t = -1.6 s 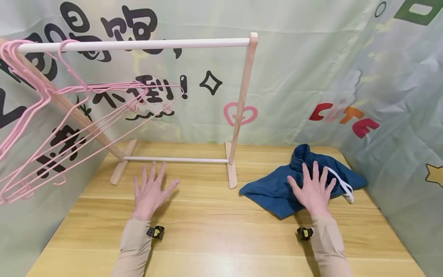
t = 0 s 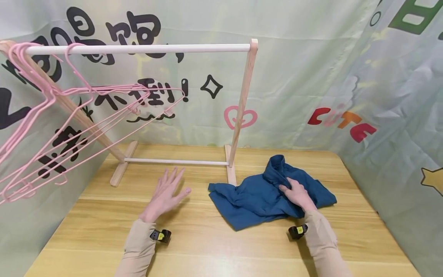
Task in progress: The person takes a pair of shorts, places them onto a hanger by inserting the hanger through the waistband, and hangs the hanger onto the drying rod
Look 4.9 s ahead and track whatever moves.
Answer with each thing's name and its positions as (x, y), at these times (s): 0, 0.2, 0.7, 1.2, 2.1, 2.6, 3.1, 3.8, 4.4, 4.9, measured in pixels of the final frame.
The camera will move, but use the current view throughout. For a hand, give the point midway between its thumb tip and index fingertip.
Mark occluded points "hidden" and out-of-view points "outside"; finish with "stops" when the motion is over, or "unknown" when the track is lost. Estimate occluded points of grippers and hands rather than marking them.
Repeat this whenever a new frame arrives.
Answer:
blue shorts with white drawstring: (270, 194) (256, 196) (237, 195) (237, 193) (238, 195) (237, 194) (238, 195) (236, 200) (235, 203) (232, 205)
left hand: (189, 179) (194, 180) (213, 192) (245, 205) (251, 212) (242, 217) (236, 202) (216, 178) (214, 178) (215, 183)
right hand: (288, 183) (277, 184) (254, 189) (253, 190) (270, 184) (271, 184) (273, 184) (277, 183) (267, 183) (249, 185)

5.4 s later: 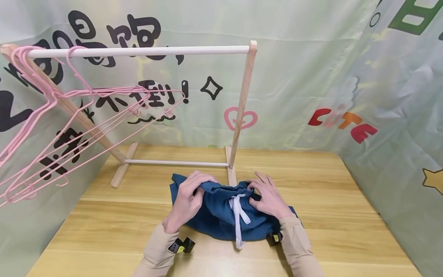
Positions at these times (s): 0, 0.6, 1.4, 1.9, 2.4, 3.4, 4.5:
blue shorts with white drawstring: (230, 211) (230, 207) (233, 164) (230, 181) (227, 200) stops
left hand: (213, 182) (206, 177) (182, 132) (182, 156) (191, 177) (188, 180) (163, 160)
right hand: (254, 197) (268, 187) (298, 128) (283, 161) (272, 185) (279, 182) (273, 171)

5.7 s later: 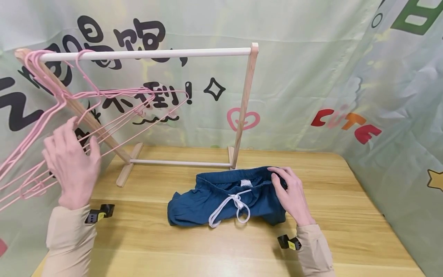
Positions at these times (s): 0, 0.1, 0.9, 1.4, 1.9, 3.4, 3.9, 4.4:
pink hanger: (103, 102) (103, 102) (104, 98) (121, 116) (153, 138) (189, 157) (191, 158) (201, 165)
left hand: (87, 127) (88, 127) (85, 127) (95, 140) (126, 152) (161, 159) (162, 158) (173, 162)

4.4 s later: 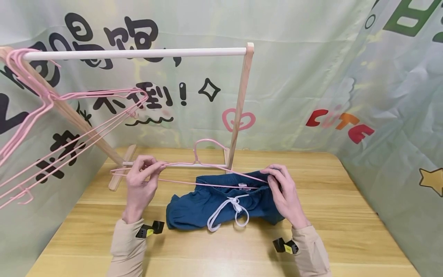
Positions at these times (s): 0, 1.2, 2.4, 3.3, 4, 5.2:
blue shorts with white drawstring: (228, 201) (230, 203) (236, 204) stops
pink hanger: (197, 167) (231, 179) (249, 183) (250, 184) (261, 180) (267, 177)
left hand: (168, 165) (202, 179) (219, 184) (220, 184) (229, 190) (224, 203)
right hand: (270, 175) (270, 175) (264, 175) (256, 184) (267, 178) (274, 174)

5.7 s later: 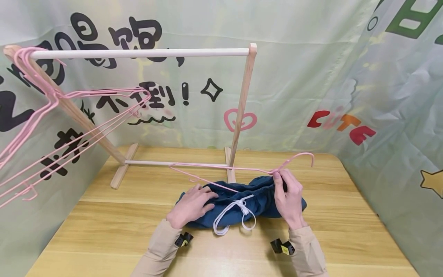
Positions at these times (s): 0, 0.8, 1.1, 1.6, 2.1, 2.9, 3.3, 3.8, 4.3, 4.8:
blue shorts with white drawstring: (238, 205) (238, 206) (238, 207) (235, 208) (232, 205) (229, 202) (229, 204) (228, 207) stops
pink hanger: (269, 177) (270, 176) (272, 176) (275, 176) (279, 175) (283, 173) (282, 174) (279, 176) stops
left hand: (220, 202) (214, 202) (213, 199) (207, 194) (199, 178) (179, 168) (179, 168) (183, 174) (190, 182) (195, 185)
right hand: (277, 174) (278, 175) (279, 174) (283, 173) (286, 171) (291, 171) (290, 172) stops

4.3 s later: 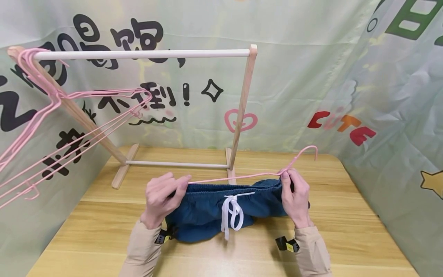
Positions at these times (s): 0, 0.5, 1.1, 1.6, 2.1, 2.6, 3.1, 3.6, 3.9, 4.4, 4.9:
blue shorts with white drawstring: (230, 209) (231, 209) (233, 209) (234, 211) (234, 215) (235, 215) (236, 215) (234, 214) (229, 209) (218, 198) (217, 194)
pink hanger: (279, 176) (279, 176) (278, 177) (272, 179) (263, 183) (260, 184) (260, 185) (253, 186) (242, 178) (218, 164) (202, 154)
left hand: (190, 182) (196, 185) (194, 188) (195, 187) (203, 186) (216, 187) (225, 192) (225, 193) (211, 184) (189, 172) (176, 166)
right hand: (285, 173) (287, 173) (284, 174) (279, 177) (268, 181) (265, 180) (265, 182) (260, 183) (276, 173) (291, 169) (306, 171)

